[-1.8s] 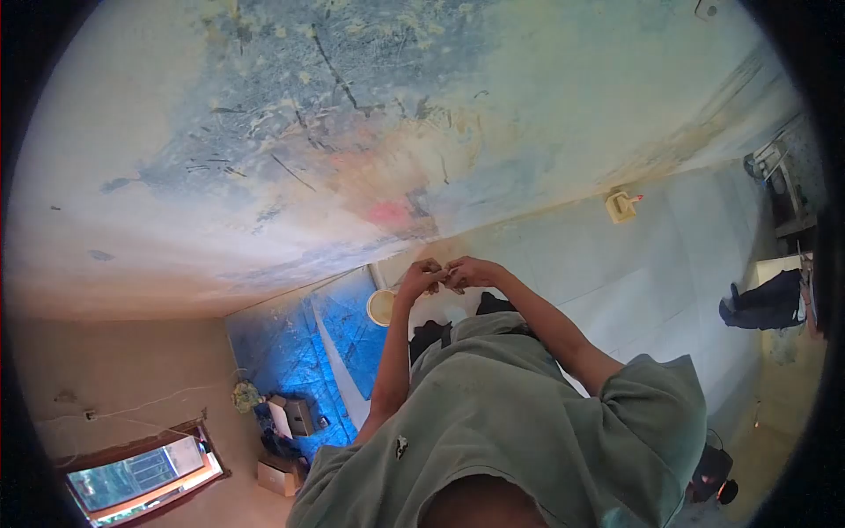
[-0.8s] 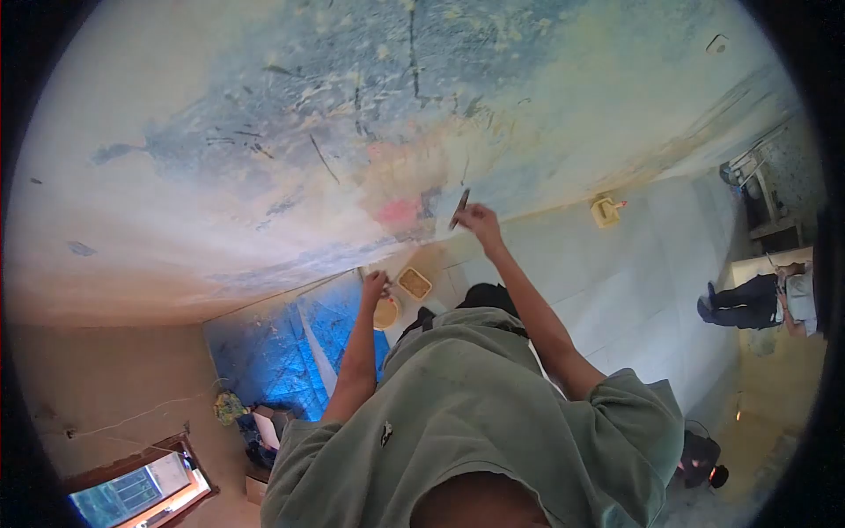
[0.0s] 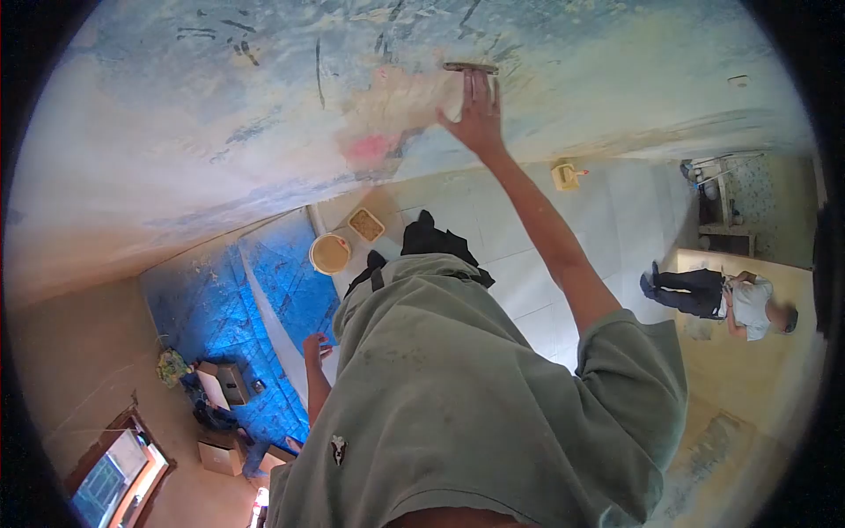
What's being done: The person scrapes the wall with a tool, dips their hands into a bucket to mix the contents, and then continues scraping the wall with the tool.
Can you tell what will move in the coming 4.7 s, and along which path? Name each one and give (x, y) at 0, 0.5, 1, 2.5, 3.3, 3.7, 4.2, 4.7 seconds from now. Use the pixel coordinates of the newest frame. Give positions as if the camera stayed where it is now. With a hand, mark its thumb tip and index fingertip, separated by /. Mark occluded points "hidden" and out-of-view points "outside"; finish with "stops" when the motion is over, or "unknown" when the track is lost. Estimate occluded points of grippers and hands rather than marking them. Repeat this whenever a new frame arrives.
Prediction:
small dark flat scraper: (470, 67) (483, 62) (472, 70) (479, 77) (489, 55) (498, 46) (475, 80) (463, 87)
left hand: (315, 333)/(321, 332) (303, 289)/(309, 288) (320, 320)/(325, 321) (325, 301)/(330, 302) (327, 304)/(332, 303) (349, 284)/(352, 285) (389, 248)/(392, 249) (377, 293)/(382, 293)
right hand: (446, 102)/(477, 71) (430, 91)/(471, 64) (442, 103)/(482, 73) (481, 93)/(480, 82) (490, 74)/(493, 64) (497, 68)/(500, 57) (482, 90)/(481, 82) (465, 103)/(465, 90)

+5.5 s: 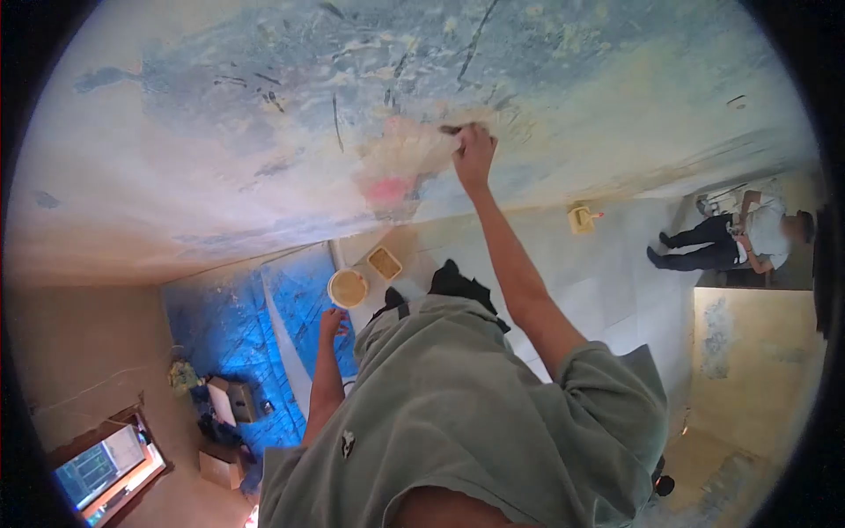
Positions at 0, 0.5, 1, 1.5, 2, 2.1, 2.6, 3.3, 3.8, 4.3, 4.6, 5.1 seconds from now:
small dark flat scraper: (462, 129) (499, 104) (497, 90) (551, 11) outside outside outside (485, 15) (478, 55) (480, 104) (488, 107) (485, 113)
left hand: (340, 310)/(344, 311) (336, 343)/(340, 345) (342, 309)/(345, 309) (344, 350)/(346, 351) (341, 314)/(346, 315) (340, 316)/(345, 317) (341, 336)/(346, 337) (341, 332)/(346, 333) (342, 335)/(347, 336) (341, 343)/(345, 344) (341, 336)/(345, 337) (341, 332)/(346, 333)
right hand: (468, 139)/(469, 133) (481, 129)/(486, 120) (493, 111)/(497, 102) (536, 39)/(538, 27) outside outside outside (506, 32)/(503, 16) (469, 82)/(471, 72) (476, 119)/(478, 107) (478, 126)/(483, 117) (481, 133)/(484, 122)

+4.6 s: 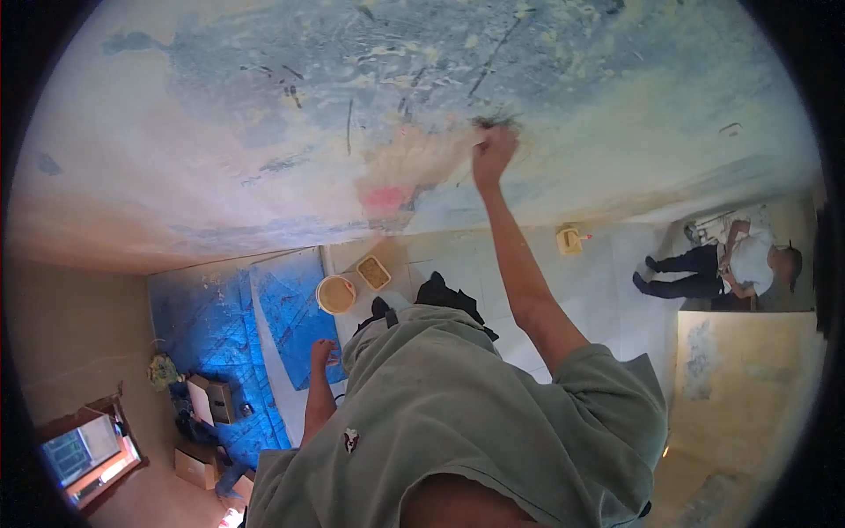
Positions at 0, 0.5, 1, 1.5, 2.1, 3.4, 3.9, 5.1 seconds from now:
small dark flat scraper: (494, 124) (491, 129) (488, 105) (528, 126) (519, 148) (602, 28) (618, 15) outside
left hand: (329, 340)/(333, 341) (330, 336)/(335, 337) (332, 343)/(336, 344) (356, 343)/(360, 344) (391, 340)/(394, 342) (359, 335)/(361, 338) (343, 333)/(349, 333) (341, 345)/(347, 345)
right hand: (483, 141)/(489, 132) (485, 148)/(489, 138) (482, 131)/(484, 119) (522, 144)/(521, 137) (529, 159)/(528, 151) (594, 45)/(599, 39) (601, 33)/(605, 27) outside

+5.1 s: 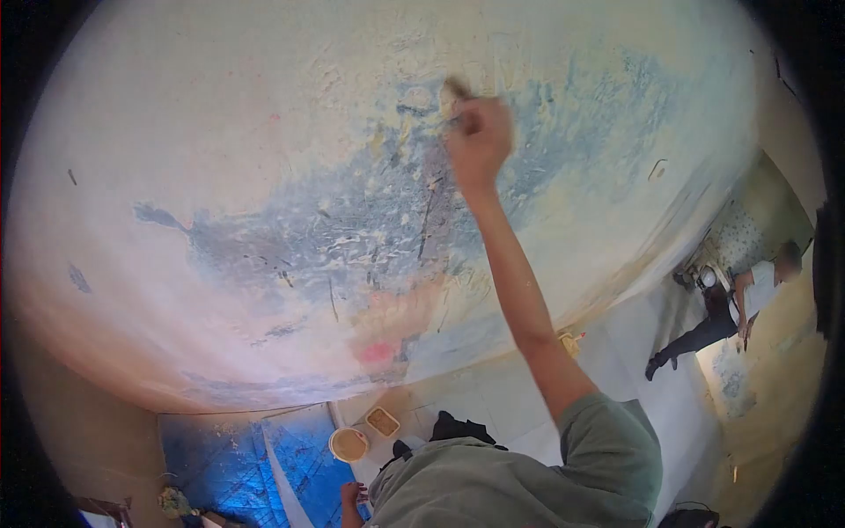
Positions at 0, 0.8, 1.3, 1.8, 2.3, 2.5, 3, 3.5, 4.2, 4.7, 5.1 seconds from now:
small dark flat scraper: (462, 95) (519, 145) (438, 251) (437, 249) (410, 286) (398, 300) (376, 296) (407, 303) (438, 286) (494, 267) (483, 266)
left hand: (356, 484)/(362, 484) (357, 479)/(361, 479) (359, 477)/(363, 478) (360, 475)/(365, 475) (362, 481)/(366, 482) (360, 475)/(364, 474) (365, 485)/(370, 486) (362, 476)/(367, 475) (365, 479)/(369, 480) (402, 436)/(405, 437) (413, 443)/(415, 444)
right hand: (471, 127)/(466, 113) (495, 171)/(490, 162) (452, 260)/(446, 254) (433, 273)/(432, 264) (418, 299)/(412, 290) (409, 313)/(403, 303) (387, 310)/(380, 301) (415, 320)/(410, 309) (447, 293)/(448, 285) (492, 284)/(493, 273) (490, 282)/(489, 277)

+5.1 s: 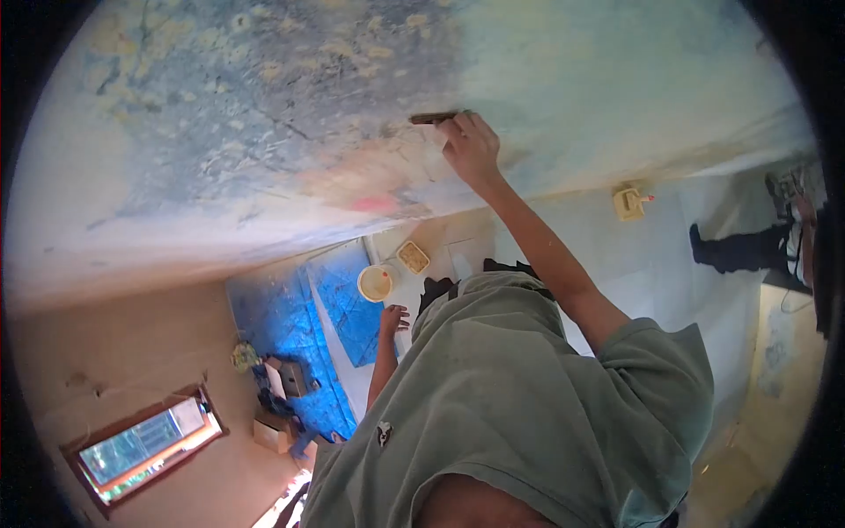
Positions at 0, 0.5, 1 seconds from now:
small dark flat scraper: (437, 117) (397, 139) (343, 170)
left hand: (399, 308)/(405, 308) (392, 319)/(398, 318) (358, 325)/(363, 324)
right hand: (451, 141)/(445, 135) (411, 156)/(401, 149) (357, 175)/(348, 170)

